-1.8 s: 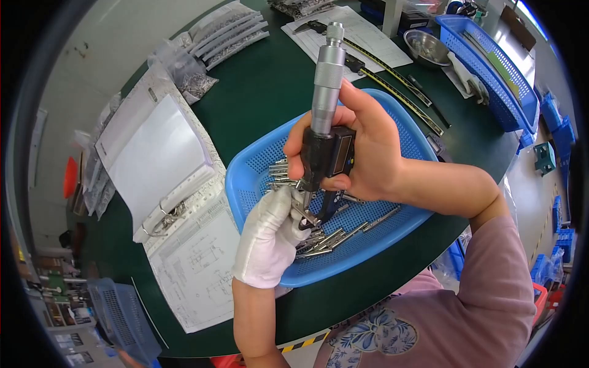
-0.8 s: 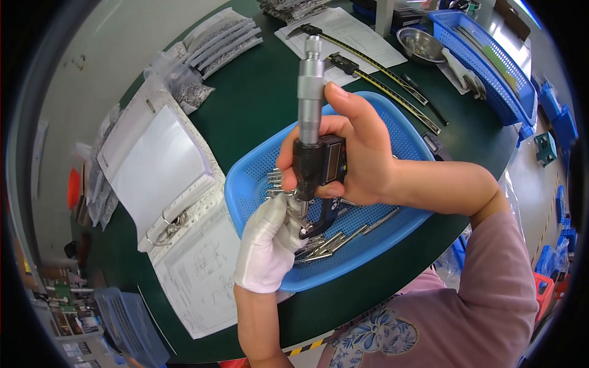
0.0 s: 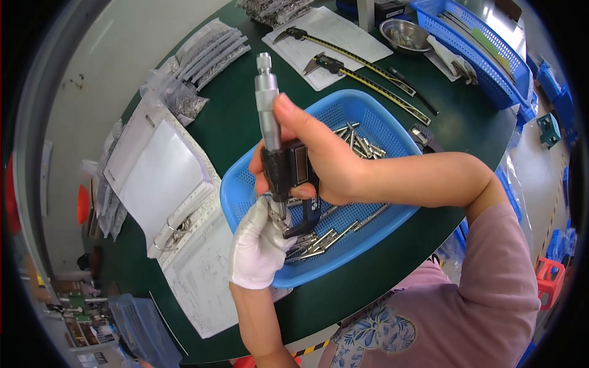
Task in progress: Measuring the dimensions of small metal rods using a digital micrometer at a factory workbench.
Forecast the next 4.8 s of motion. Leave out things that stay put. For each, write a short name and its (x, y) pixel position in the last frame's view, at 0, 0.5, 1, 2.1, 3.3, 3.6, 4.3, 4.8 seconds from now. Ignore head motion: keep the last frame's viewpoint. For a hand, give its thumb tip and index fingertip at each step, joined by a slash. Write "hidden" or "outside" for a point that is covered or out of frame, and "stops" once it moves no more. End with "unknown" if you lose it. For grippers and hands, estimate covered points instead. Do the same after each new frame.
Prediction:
digital micrometer: (279, 156) (285, 113) (286, 115) (287, 150) (284, 161) (282, 161) (280, 164) (279, 157)
small metal rod: hidden hidden (269, 200) (284, 224) (301, 228) (302, 228) (299, 233) (294, 228)
left hand: (256, 199)/(274, 196) (263, 197)/(250, 204) (266, 194)/(267, 199) (258, 211)/(274, 200) (274, 211)/(286, 210) (276, 210)/(286, 208) (273, 215)/(285, 215) (256, 207)/(276, 204)
right hand: (284, 94)/(257, 173) (300, 62)/(263, 117) (302, 62)/(263, 123) (293, 89)/(266, 172) (290, 100)/(265, 184) (289, 100)/(265, 184) (287, 96)/(262, 183) (275, 98)/(260, 179)

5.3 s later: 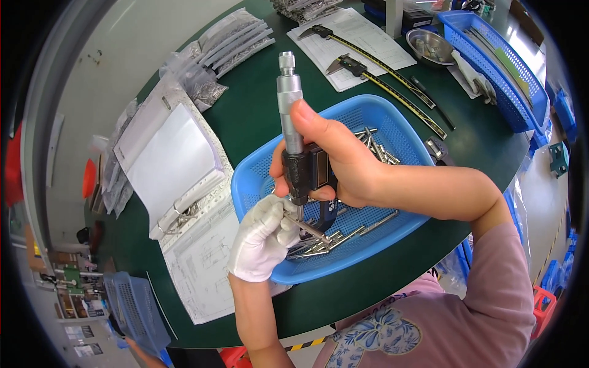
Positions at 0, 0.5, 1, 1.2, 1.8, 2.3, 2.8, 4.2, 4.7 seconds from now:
digital micrometer: (300, 155) (302, 157) (300, 154) (300, 154) (307, 139) (307, 140) (307, 138) (307, 137) (302, 122)
small metal rod: (307, 227) (313, 232) (313, 231) (310, 231) (305, 208) (305, 207) (304, 207) (306, 210) (277, 197)
left hand: (274, 204)/(290, 208) (281, 207)/(292, 210) (279, 208)/(293, 209) (278, 205)/(293, 206) (347, 243)/(275, 171) (343, 233)/(271, 171) (342, 233)/(270, 173) (339, 236)/(275, 176) (289, 206)/(268, 181)
right hand: (299, 97)/(277, 178) (310, 98)/(277, 172) (301, 104)/(279, 175) (302, 104)/(280, 174) (312, 97)/(286, 152) (314, 94)/(287, 152) (329, 84)/(285, 142) (313, 89)/(288, 144) (314, 80)/(284, 124)

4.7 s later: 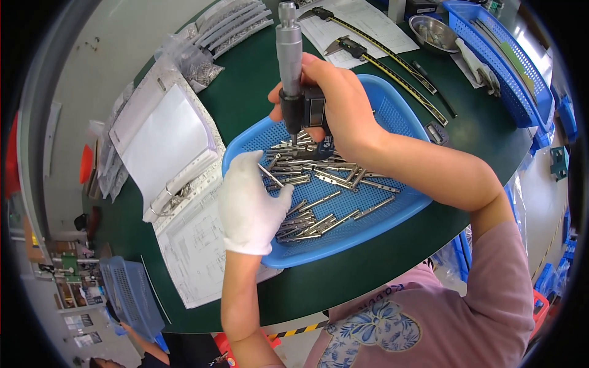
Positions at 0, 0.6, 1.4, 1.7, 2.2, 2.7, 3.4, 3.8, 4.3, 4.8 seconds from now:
digital micrometer: (296, 97) (297, 93) (304, 105) (308, 113) (305, 124) (300, 125) (300, 130) (296, 131) (295, 132) (291, 136)
small metal rod: hidden hidden (274, 183) (279, 189) (289, 197) (295, 202) (299, 209) (301, 209) (302, 209) (294, 211)
left hand: (283, 186)/(262, 160) (282, 177)/(281, 180) (253, 175)/(275, 174) (260, 181)/(280, 176) (275, 194)/(285, 187) (271, 189)/(292, 188) (279, 195)/(292, 195) (281, 192)/(295, 187) (283, 193)/(297, 185) (274, 184)/(291, 175)
right hand: (310, 53)/(278, 100) (309, 56)/(278, 97) (321, 48)/(278, 119) (321, 49)/(280, 129) (330, 59)/(278, 141) (313, 62)/(275, 146) (313, 69)/(273, 148) (304, 68)/(269, 152) (308, 63)/(272, 150) (294, 79)/(265, 156)

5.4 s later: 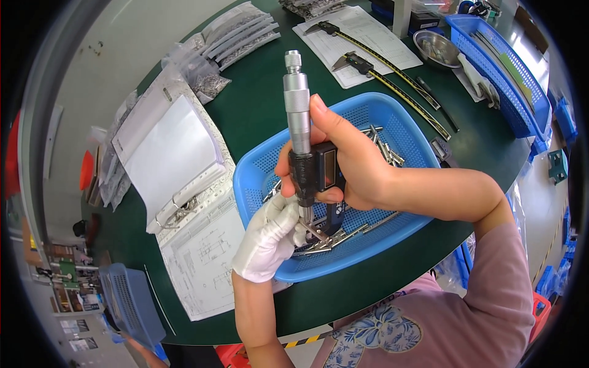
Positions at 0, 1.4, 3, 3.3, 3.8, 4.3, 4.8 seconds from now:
digital micrometer: (306, 155) (308, 153) (344, 141) (347, 110) (350, 91) (342, 91) (365, 88)
left hand: (290, 206)/(304, 195) (295, 203)/(306, 193) (304, 189)/(308, 195) (275, 152)/(287, 162) (302, 160)/(302, 159) (348, 191)/(345, 187) (368, 186)/(365, 177)
right hand: (318, 92)/(284, 174) (317, 94)/(286, 176) (347, 81)/(325, 138) (348, 59)/(326, 87) (350, 60)/(329, 75) (343, 66)/(315, 58) (369, 63)/(344, 58)

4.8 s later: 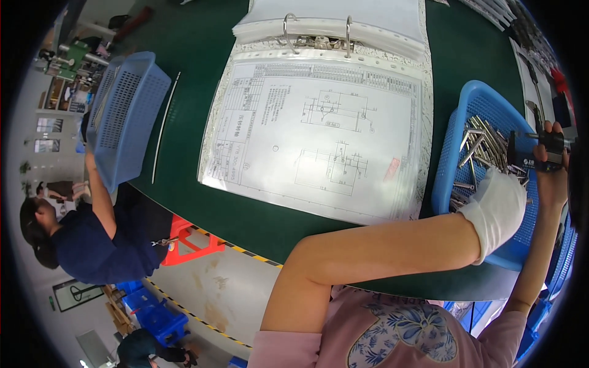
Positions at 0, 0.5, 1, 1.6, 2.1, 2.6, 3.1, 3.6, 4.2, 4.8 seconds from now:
digital micrometer: (545, 151) (554, 157) (564, 182) (562, 189) (566, 192) (563, 190) (567, 192) (562, 185) stops
small metal rod: hidden hidden (511, 178) (503, 184) (503, 188) (500, 192) (490, 183) (490, 187) (490, 190) (495, 191)
left hand: (504, 209)/(503, 199) (534, 160)/(525, 173) (518, 151)/(512, 180) (513, 157)/(504, 180) (514, 160)/(504, 183) (514, 164)/(504, 180) (508, 136)/(503, 139) (502, 140)/(501, 150) (501, 147)/(502, 153) (506, 154)/(506, 161)

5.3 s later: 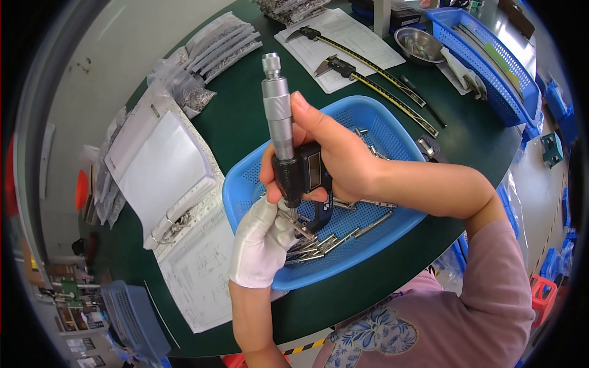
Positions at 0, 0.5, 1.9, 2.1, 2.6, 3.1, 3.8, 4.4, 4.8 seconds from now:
digital micrometer: (291, 160) (293, 159) (305, 111) (307, 112) (337, 94) (318, 124) (298, 162) (298, 187) (307, 146)
small metal rod: hidden hidden hidden hidden hidden (288, 197) (251, 203) (255, 202) (275, 211)
left hand: (266, 202)/(284, 194) (270, 200)/(289, 195) (267, 187)/(263, 190) (304, 214)/(303, 215) (284, 188)/(285, 184) (269, 200)/(276, 190) (233, 218)/(233, 207) (243, 201)/(254, 191) (260, 210)/(274, 204)
right hand: (297, 89)/(270, 183) (290, 103)/(272, 182) (315, 65)/(283, 114) (313, 64)/(281, 113) (337, 54)/(308, 83) (319, 79)/(290, 133) (289, 197)/(283, 184) (295, 207)/(286, 198) (321, 82)/(286, 166)

